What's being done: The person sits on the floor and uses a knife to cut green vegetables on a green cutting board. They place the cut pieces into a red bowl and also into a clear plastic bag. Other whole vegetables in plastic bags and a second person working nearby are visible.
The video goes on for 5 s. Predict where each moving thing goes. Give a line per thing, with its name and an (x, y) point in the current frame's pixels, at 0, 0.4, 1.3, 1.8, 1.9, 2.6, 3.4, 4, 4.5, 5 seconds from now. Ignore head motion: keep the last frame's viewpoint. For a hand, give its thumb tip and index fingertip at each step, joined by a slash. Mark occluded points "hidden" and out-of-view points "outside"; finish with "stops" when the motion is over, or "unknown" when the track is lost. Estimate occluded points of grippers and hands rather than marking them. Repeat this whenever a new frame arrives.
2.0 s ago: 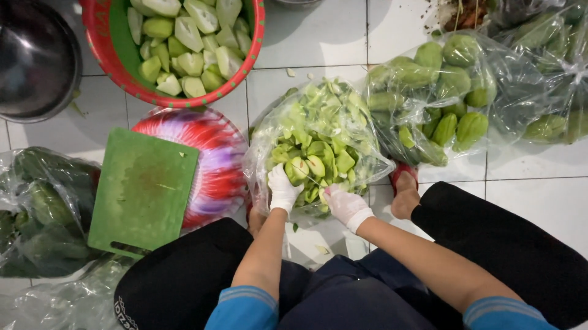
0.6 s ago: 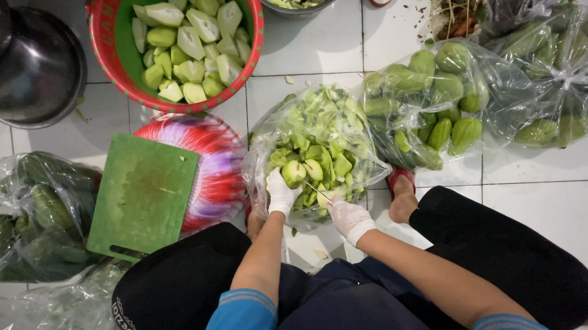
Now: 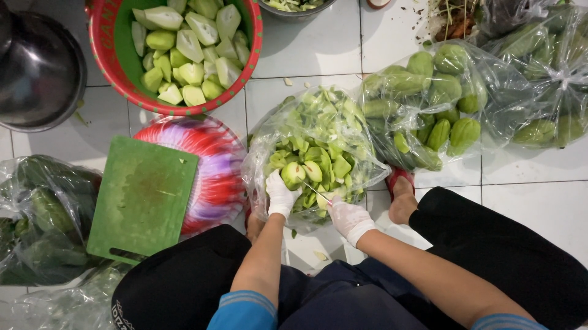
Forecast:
pink-handled knife: (321, 194) (308, 187) (315, 195) (316, 189) (315, 189) (309, 186) (308, 179) (305, 188) (302, 184) (305, 189)
left hand: (300, 188)/(279, 168) (295, 185)/(271, 166) (302, 192)/(276, 173) (301, 195)/(278, 176) (302, 195)/(278, 176) (302, 201)/(283, 180) (296, 183)/(277, 176) (282, 171)/(277, 184) (284, 188)/(277, 172) (293, 196)/(278, 178)
right hand: (327, 207)/(337, 211) (320, 203)/(325, 202) (318, 204)/(328, 203) (318, 197)/(330, 199) (317, 197)/(329, 199) (307, 195)/(315, 192) (306, 189)/(311, 189) (299, 189)/(309, 188) (304, 192)/(305, 192) (308, 202)/(310, 201)

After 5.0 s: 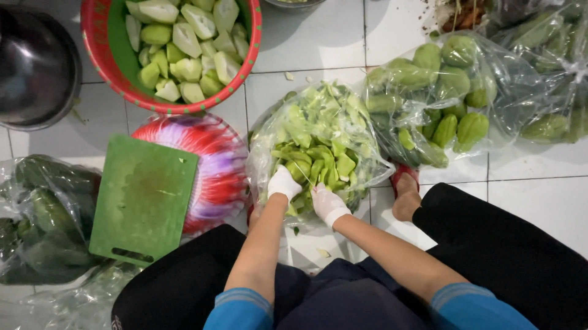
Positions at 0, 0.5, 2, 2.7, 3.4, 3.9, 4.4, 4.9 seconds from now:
pink-handled knife: (309, 182) (310, 176) (368, 175) (361, 150) (338, 124) (328, 140) (486, 77) (478, 97)
green chayote half: (297, 171) (290, 168) (298, 170) (300, 158) hidden hidden (297, 160) (297, 160)
green chayote half: hidden (303, 159) (332, 201) stops
clear plastic bag of peels: (319, 148) (319, 148) (319, 148) (319, 148) (311, 156) (309, 156) (315, 158) (310, 159)
left hand: (297, 189)/(281, 171) (297, 188)/(277, 169) (299, 195)/(292, 168) (287, 161)/(281, 154) (322, 134)/(319, 132) (324, 126)/(315, 124) (287, 111)/(276, 108) (283, 206)/(273, 193)
right hand: (312, 195)/(314, 193) (314, 184)/(321, 187) (367, 184)/(378, 183) (366, 172)/(380, 167) (347, 148)/(354, 140) (337, 163)/(340, 158) (461, 104)/(470, 113) (462, 122)/(485, 112)

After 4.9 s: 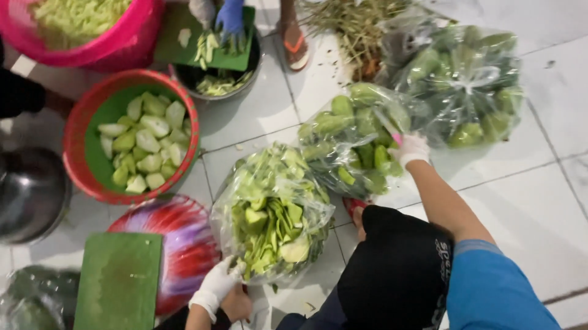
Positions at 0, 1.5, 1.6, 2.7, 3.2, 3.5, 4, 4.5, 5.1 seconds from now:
pink-handled knife: (390, 128) (389, 140) (391, 135) (245, 206) (254, 254) (263, 256) (266, 252) (282, 246) (268, 218)
whole green chayote: (388, 159) (400, 170) (402, 166) (219, 266) (242, 257) (239, 252) (243, 250) (245, 251) (233, 249)
left hand: (244, 265)/(237, 255) (269, 217)/(262, 209) (268, 220)/(262, 211) (258, 250)/(255, 224) (262, 257)/(242, 242) (264, 257)/(245, 246) (265, 255)/(245, 244) (264, 256)/(244, 243) (261, 247)/(249, 230)
right hand: (385, 152)/(403, 138) (387, 160)/(406, 141) (387, 163)/(406, 142) (239, 265)/(250, 230) (273, 270)/(275, 259) (279, 269)/(284, 262) (274, 257)/(279, 258) (287, 251)/(292, 243) (269, 237)/(284, 235)

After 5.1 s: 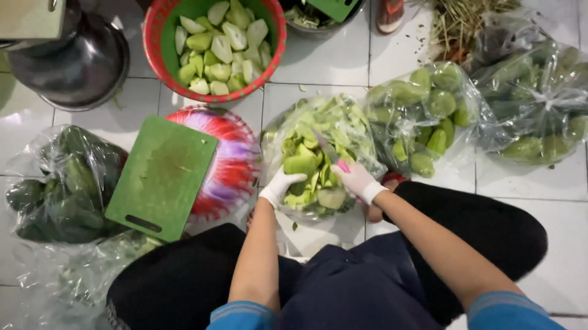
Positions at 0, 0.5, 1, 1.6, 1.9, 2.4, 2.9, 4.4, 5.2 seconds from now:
pink-handled knife: (332, 153) (325, 140) (312, 164) (342, 141) (307, 165) (293, 188) (297, 185) (311, 165) (303, 174)
whole green chayote: (300, 166) (304, 165) (287, 163) (316, 168) (295, 177) (292, 170) (303, 170) (313, 190) (304, 188)
left hand: (314, 178)/(303, 162) (337, 176)/(289, 153) (319, 181)/(273, 151) (295, 174)/(305, 163) (276, 155)/(290, 156) (274, 147)/(287, 148) (293, 151)/(301, 153) (305, 163)/(306, 162) (305, 167)/(303, 164)
right hand: (330, 169)/(338, 175) (318, 170)/(329, 161) (319, 183)/(320, 162) (308, 193)/(333, 137) (321, 189)/(330, 152) (314, 200)/(304, 172) (319, 195)/(316, 183) (333, 189)/(328, 165) (323, 187)/(327, 179)

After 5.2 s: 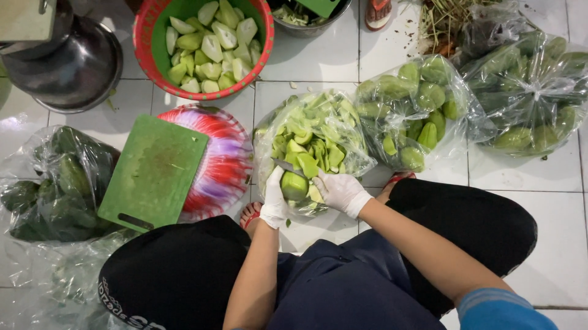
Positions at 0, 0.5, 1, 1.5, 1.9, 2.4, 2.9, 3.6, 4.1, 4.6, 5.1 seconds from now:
pink-handled knife: (294, 170) (297, 167) (311, 158) (289, 178) (286, 170) (289, 164) (297, 159) (301, 163) (285, 174) (286, 165) (289, 166)
whole green chayote: (294, 182) (301, 191) (293, 177) (286, 171) (291, 168) (294, 174) (298, 178) (293, 172) (288, 170) (291, 172) (286, 170)
left hand: (294, 161)/(293, 159) (301, 172)/(296, 169) (301, 164)/(302, 164) (282, 160)/(290, 157) (277, 158)/(288, 155) (286, 157)/(293, 156) (291, 160)/(294, 161) (276, 160)/(285, 161) (280, 161)/(287, 160) (281, 156)/(287, 155) (272, 158)/(279, 157)
right hand: (314, 181)/(318, 174) (312, 182)/(317, 178) (316, 163)/(318, 176) (306, 190)/(300, 168) (306, 188)/(303, 160) (308, 180)/(306, 156) (307, 173)/(322, 180) (309, 180)/(310, 163) (303, 188)/(301, 162) (304, 183)/(305, 156) (312, 182)/(309, 159)

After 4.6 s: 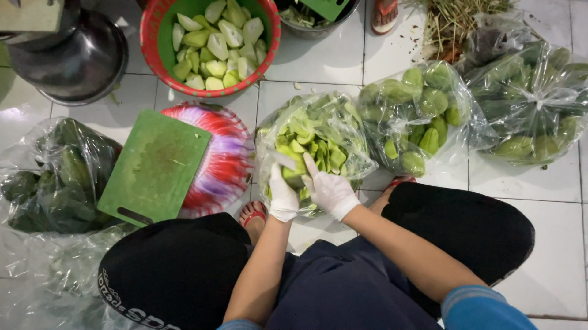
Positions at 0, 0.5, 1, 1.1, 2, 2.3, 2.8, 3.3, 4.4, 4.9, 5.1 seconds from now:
pink-handled knife: (288, 162) (291, 164) (314, 148) (315, 159) (293, 166) (295, 162) (298, 160) (302, 152) (287, 178) stops
whole green chayote: (293, 170) (288, 168) (311, 184) (303, 178) (294, 173) (296, 175) (302, 174) (304, 181) (294, 167) stops
left hand: (284, 154)/(289, 153) (275, 155)/(282, 154) (303, 166)/(306, 166) (294, 163)/(299, 166) (287, 160)/(291, 161) (286, 160)/(291, 158) (295, 161)/(296, 157) (300, 169)/(302, 158) (282, 156)/(298, 152) stops
right hand: (306, 181)/(308, 155) (314, 180)/(311, 157) (321, 159)/(319, 156) (324, 163)/(326, 177) (310, 183)/(309, 159) (314, 180)/(310, 155) (319, 177)/(314, 157) (320, 166)/(312, 149) (306, 192)/(305, 162) stops

